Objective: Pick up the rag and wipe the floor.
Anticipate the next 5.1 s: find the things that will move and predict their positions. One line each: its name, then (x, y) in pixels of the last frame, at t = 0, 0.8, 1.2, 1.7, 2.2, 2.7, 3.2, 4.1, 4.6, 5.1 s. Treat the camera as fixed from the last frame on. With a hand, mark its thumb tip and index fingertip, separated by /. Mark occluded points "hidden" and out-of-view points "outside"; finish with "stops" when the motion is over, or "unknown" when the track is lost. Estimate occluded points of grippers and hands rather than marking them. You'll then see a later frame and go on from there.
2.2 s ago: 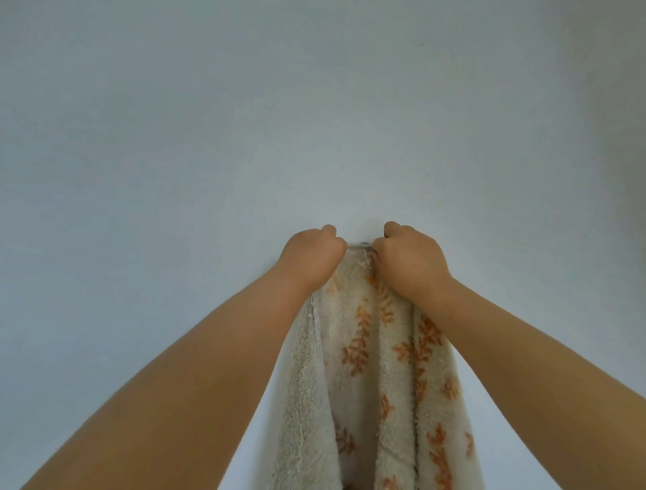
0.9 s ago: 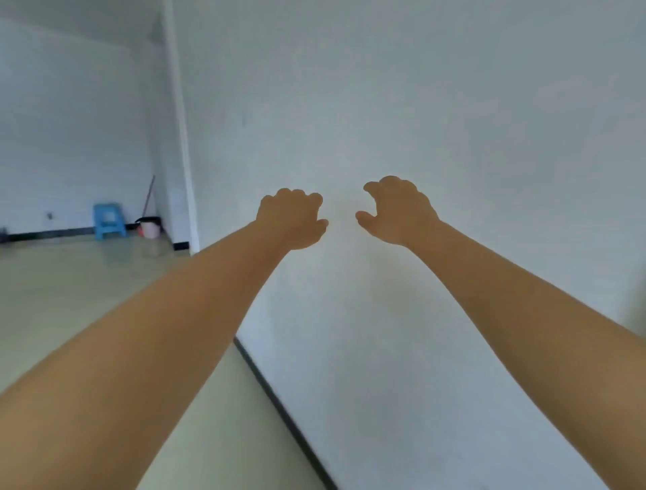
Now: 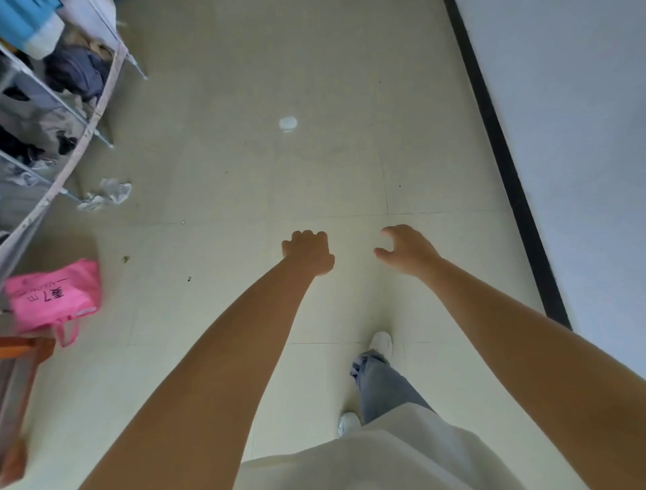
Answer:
left hand: (327, 252)/(317, 239) (268, 17)/(262, 20) outside outside outside outside outside outside outside outside
right hand: (376, 249)/(382, 228) (301, 3)/(307, 3) outside outside outside outside outside outside outside outside

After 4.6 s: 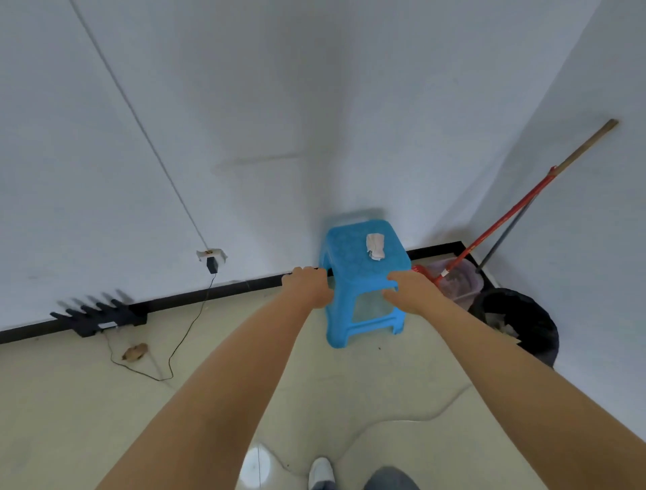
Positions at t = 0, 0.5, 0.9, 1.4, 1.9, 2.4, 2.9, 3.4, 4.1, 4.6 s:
small white rag: (376, 245) (376, 245) (375, 237) (374, 247) (402, 242) (476, 325) outside hidden hidden hidden
left hand: (327, 287)/(319, 277) (344, 230)/(338, 231) (345, 236)/(340, 240) (352, 245)/(346, 249) (373, 228)/(368, 232) (448, 273)/(452, 273) outside unknown
right hand: (383, 288)/(387, 273) (385, 233)/(389, 238) (370, 236)/(379, 240) (378, 246)/(377, 251) (411, 238)/(407, 244) (481, 325)/(476, 330) outside unknown

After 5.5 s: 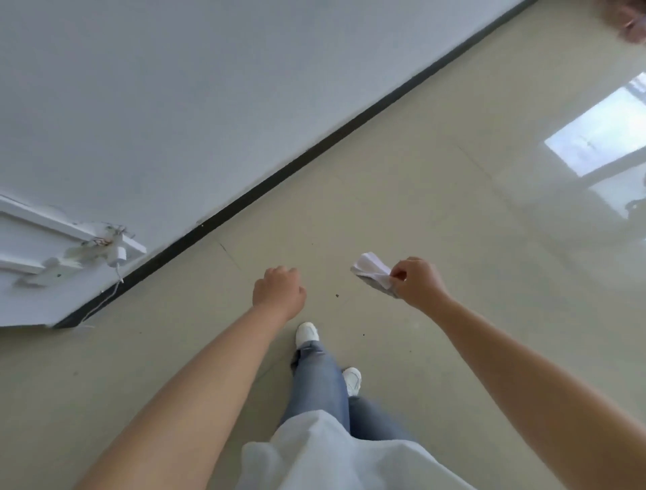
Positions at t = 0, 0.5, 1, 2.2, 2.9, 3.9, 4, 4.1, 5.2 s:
small white rag: (374, 274) (355, 207) (342, 214) (330, 240) (329, 239) (317, 216) (315, 214) (314, 219) (318, 250)
left hand: (295, 283)/(290, 275) (301, 224)/(295, 227) (314, 239)/(309, 241) (315, 246)/(314, 247) (318, 244)/(316, 246) (304, 219)/(305, 219) (303, 219)/(304, 220) (301, 221)/(303, 223) (297, 251)/(298, 249)
right hand: (388, 275)/(392, 280) (367, 204)/(367, 211) (349, 203)/(347, 207) (336, 240)/(340, 239) (340, 240)/(343, 240) (325, 211)/(329, 210) (324, 209)/(328, 209) (324, 212)/(327, 211) (341, 257)/(331, 250)

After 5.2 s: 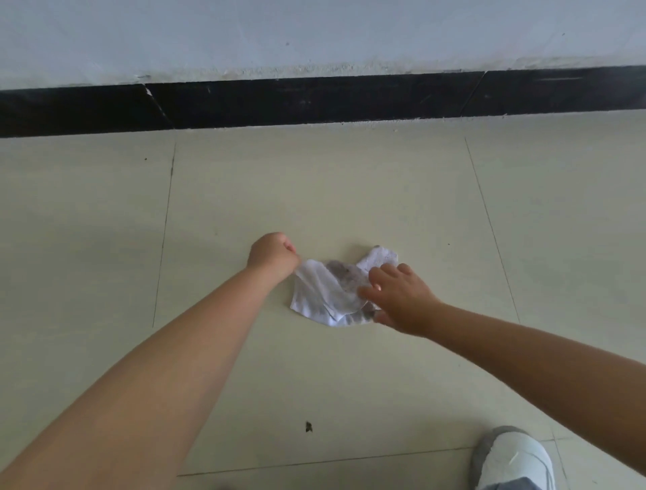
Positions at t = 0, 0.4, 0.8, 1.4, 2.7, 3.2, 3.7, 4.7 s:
small white rag: (338, 289) (341, 291) (343, 274) (340, 250) (362, 225) (369, 253) (372, 282) (359, 270)
left hand: (289, 258)/(296, 258) (289, 274)/(287, 264) (294, 260)/(295, 268) (276, 231)/(275, 231) (299, 212)/(301, 210) (306, 306)/(306, 306) (323, 333)/(320, 329) (340, 262)/(342, 257)
right hand: (381, 345)/(370, 310) (359, 251)/(355, 254) (362, 213)/(373, 216) (370, 206)/(366, 199) (423, 194)/(407, 200) (433, 252)/(430, 253) (411, 369)/(412, 333) (396, 251)/(380, 269)

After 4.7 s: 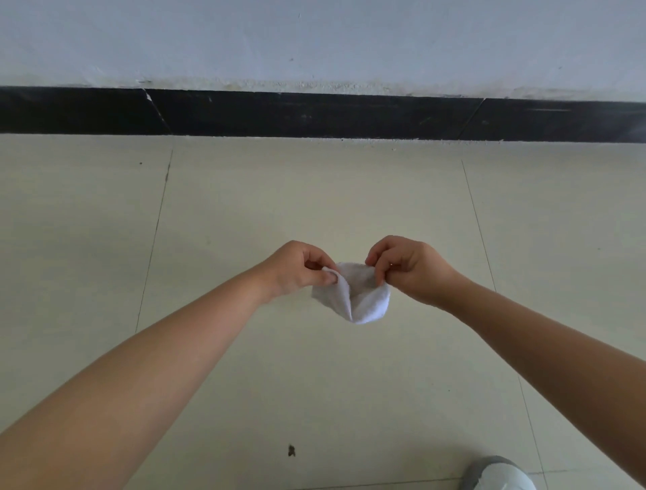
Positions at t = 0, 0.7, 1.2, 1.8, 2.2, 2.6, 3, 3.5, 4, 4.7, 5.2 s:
small white rag: (353, 292) (338, 306) (323, 329) (317, 306) (230, 266) (342, 230) (211, 251) (319, 184) (179, 241) (173, 360) (340, 354)
left hand: (334, 281)/(337, 278) (306, 291)/(305, 297) (292, 345)/(286, 356) (302, 319)/(296, 320) (207, 273)/(203, 265) (318, 241)/(314, 257) (186, 255)/(175, 251) (300, 172)/(302, 164) (161, 240)/(160, 220) (154, 400)/(141, 396) (320, 369)/(320, 331)
right hand: (391, 274)/(375, 292) (366, 293)/(378, 298) (366, 353)/(354, 334) (341, 305)/(336, 302) (252, 265)/(242, 247) (360, 240)/(356, 215) (230, 256)/(225, 226) (337, 188)/(327, 163) (203, 249)/(189, 222) (201, 361)/(181, 325) (380, 357)/(366, 348)

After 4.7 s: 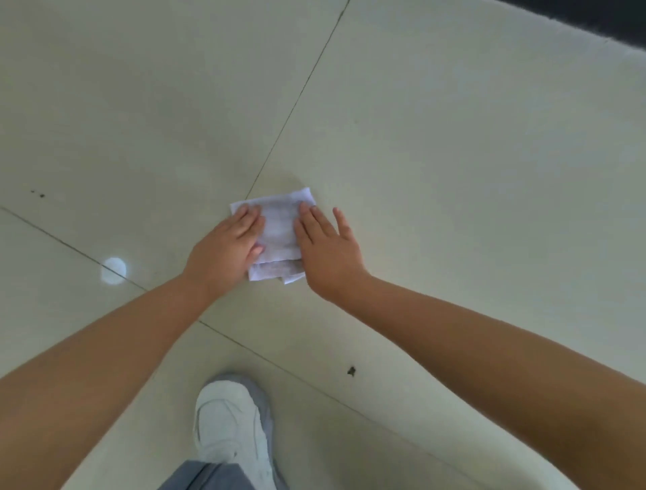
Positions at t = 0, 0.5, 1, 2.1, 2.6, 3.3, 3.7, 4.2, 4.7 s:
small white rag: (278, 234) (445, 319) (566, 409) (627, 330) (478, 282) (613, 323) (563, 397) outside outside
left hand: (251, 261)/(238, 250) (415, 322)/(433, 284) (571, 389)/(584, 368) (598, 318)/(595, 296) (449, 266)/(436, 259) (617, 286)/(623, 270) (605, 386)/(574, 352) outside (642, 489)/(617, 473)
right hand: (304, 250)/(298, 204) (495, 350)/(482, 332) outside/(587, 463) outside (509, 324)/(511, 279) (635, 354)/outside (583, 444)/(568, 435) outside outside

